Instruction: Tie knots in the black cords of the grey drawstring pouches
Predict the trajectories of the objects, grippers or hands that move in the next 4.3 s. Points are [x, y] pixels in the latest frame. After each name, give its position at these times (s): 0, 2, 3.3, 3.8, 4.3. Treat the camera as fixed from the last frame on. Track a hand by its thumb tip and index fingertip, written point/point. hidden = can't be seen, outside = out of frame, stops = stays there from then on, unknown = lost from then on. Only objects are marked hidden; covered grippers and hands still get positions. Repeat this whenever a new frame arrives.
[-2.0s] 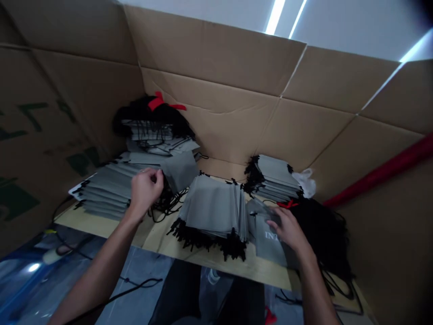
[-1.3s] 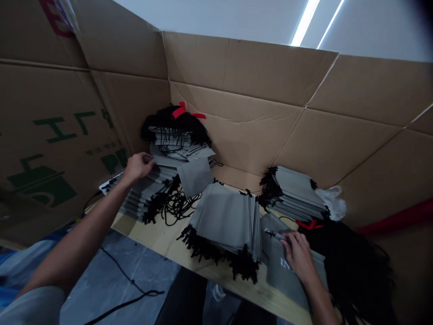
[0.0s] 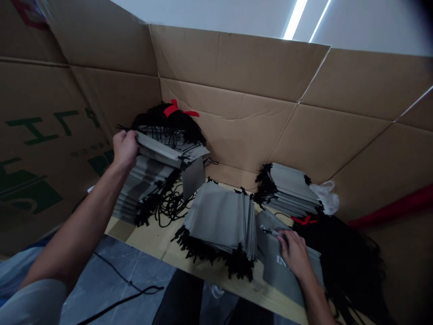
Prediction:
grey INTEX drawstring pouch: hidden [152, 229] [175, 216] [263, 289] [267, 245]
grey INTEX drawstring pouch: [281, 265] [313, 280] [295, 269] [302, 286] [329, 246]
right hand: [274, 237]/[277, 234] [325, 235]/[312, 237] [276, 229]/[274, 234] [269, 274]/[274, 281] [301, 225]/[308, 239]

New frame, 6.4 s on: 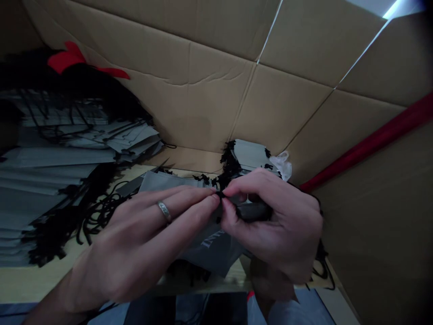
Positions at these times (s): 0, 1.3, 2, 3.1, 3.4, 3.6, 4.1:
grey INTEX drawstring pouch: [211, 247] [209, 256] [199, 248] [206, 251] [206, 249] [205, 248] [202, 251]
grey INTEX drawstring pouch: [252, 213] [249, 214] [252, 213] [250, 260] [248, 258] [250, 259] [250, 265]
left hand: [191, 227]/[223, 209] [204, 211]/[214, 216] [211, 206]/[217, 195] [214, 201]/[223, 195] [214, 200]/[225, 194] [211, 196]/[221, 202] [213, 205]/[219, 207]
right hand: [231, 193]/[223, 204] [224, 199]/[221, 207] [225, 204]/[230, 203] [220, 194]/[225, 194] [214, 194]/[227, 192] [217, 195]/[227, 188] [201, 229]/[220, 208]

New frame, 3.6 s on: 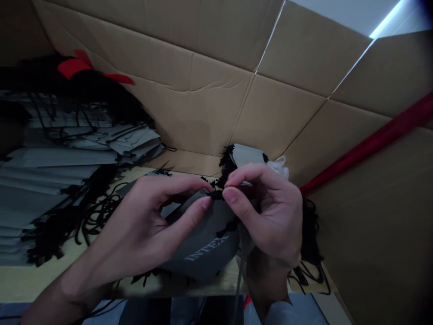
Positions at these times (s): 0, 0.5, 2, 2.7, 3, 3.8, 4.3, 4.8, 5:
grey INTEX drawstring pouch: [203, 244] [200, 247] [208, 293] [196, 261] [192, 248] [202, 225] [208, 216] [208, 215] [198, 239]
grey INTEX drawstring pouch: [244, 253] [243, 259] [270, 295] [255, 276] [256, 274] [219, 267] [220, 271] [221, 270] [229, 275]
left hand: [209, 196]/[218, 202] [211, 205]/[216, 207] [215, 234]/[205, 264] [216, 212]/[225, 198] [209, 199]/[221, 187] [200, 193]/[211, 185] [198, 193]/[210, 184] [196, 193]/[210, 184] [194, 190]/[206, 188]
right hand: [215, 195]/[224, 189] [200, 226]/[217, 207] [240, 227]/[227, 226] [212, 203]/[224, 198] [246, 193]/[243, 214] [241, 164]/[233, 185] [238, 164]/[232, 186] [237, 164]/[232, 187] [240, 168]/[231, 189]

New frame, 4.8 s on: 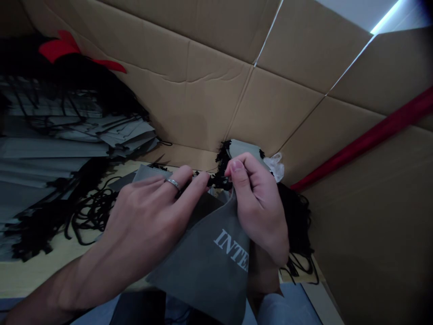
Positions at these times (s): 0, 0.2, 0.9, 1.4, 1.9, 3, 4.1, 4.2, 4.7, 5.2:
grey INTEX drawstring pouch: [202, 209] [191, 233] [189, 227] [191, 225] [190, 228] [191, 259] [162, 260] [164, 261] [155, 279] [179, 248]
grey INTEX drawstring pouch: [213, 264] [222, 269] [215, 263] [213, 264] [213, 265] [227, 262] [201, 259] [198, 267] [201, 276] [207, 267]
left hand: [190, 186]/[205, 178] [188, 183]/[200, 182] [184, 185]/[200, 183] [185, 186]/[202, 180] [194, 185]/[201, 185] [208, 190]/[216, 188] [205, 203]/[194, 226] [205, 207]/[194, 233] [201, 203]/[200, 221] [202, 195]/[206, 203]
right hand: [233, 157]/[227, 181] [236, 162]/[226, 183] [232, 163]/[223, 173] [231, 163]/[223, 173] [231, 161]/[222, 174] [215, 187]/[215, 209] [191, 220]/[206, 203] [196, 226]/[211, 206] [199, 220]/[212, 183] [204, 193]/[220, 184]

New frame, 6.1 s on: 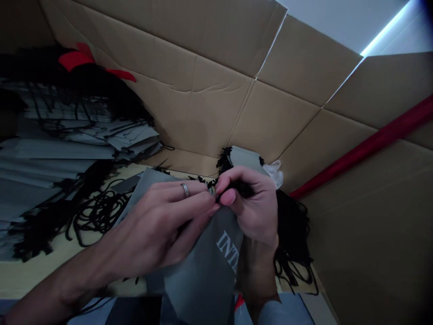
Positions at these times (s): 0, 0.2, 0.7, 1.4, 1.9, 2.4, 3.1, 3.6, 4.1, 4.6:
grey INTEX drawstring pouch: [159, 275] [159, 258] [163, 256] [162, 262] [157, 273] [166, 263] [166, 280] [181, 259] [194, 242] [190, 259]
grey INTEX drawstring pouch: [206, 266] [216, 251] [214, 244] [207, 245] [199, 252] [207, 245] [198, 262] [232, 247] [223, 295] [239, 288]
left hand: [211, 206]/[206, 229] [206, 196]/[202, 212] [202, 189]/[205, 197] [214, 195]/[213, 194] [210, 197]/[217, 205] [203, 194]/[210, 204] [207, 206]/[203, 231] unknown
right hand: [204, 203]/[216, 197] [207, 200]/[223, 179] [214, 181]/[222, 182] [213, 187]/[219, 192] [213, 187]/[218, 194] [210, 194]/[218, 185] [197, 197]/[208, 200] [223, 210]/[208, 188] [221, 205]/[222, 220] [215, 207]/[221, 211]

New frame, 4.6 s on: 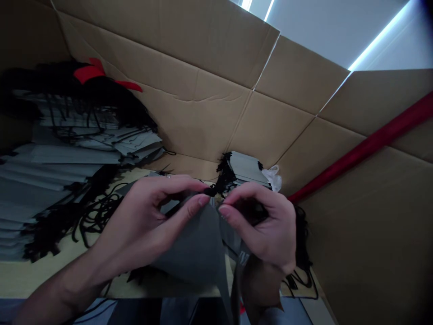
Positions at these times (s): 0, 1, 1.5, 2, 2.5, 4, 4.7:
grey INTEX drawstring pouch: [196, 251] [202, 258] [201, 265] [197, 265] [197, 272] [201, 272] [175, 276]
grey INTEX drawstring pouch: [238, 275] [228, 254] [229, 255] [224, 248] [231, 222] hidden [237, 267]
right hand: [217, 207]/[223, 210] [220, 210]/[219, 207] [217, 218]/[219, 214] [216, 209]/[215, 206] [217, 218]/[216, 218] [217, 214]/[220, 213] [217, 218]/[232, 189]

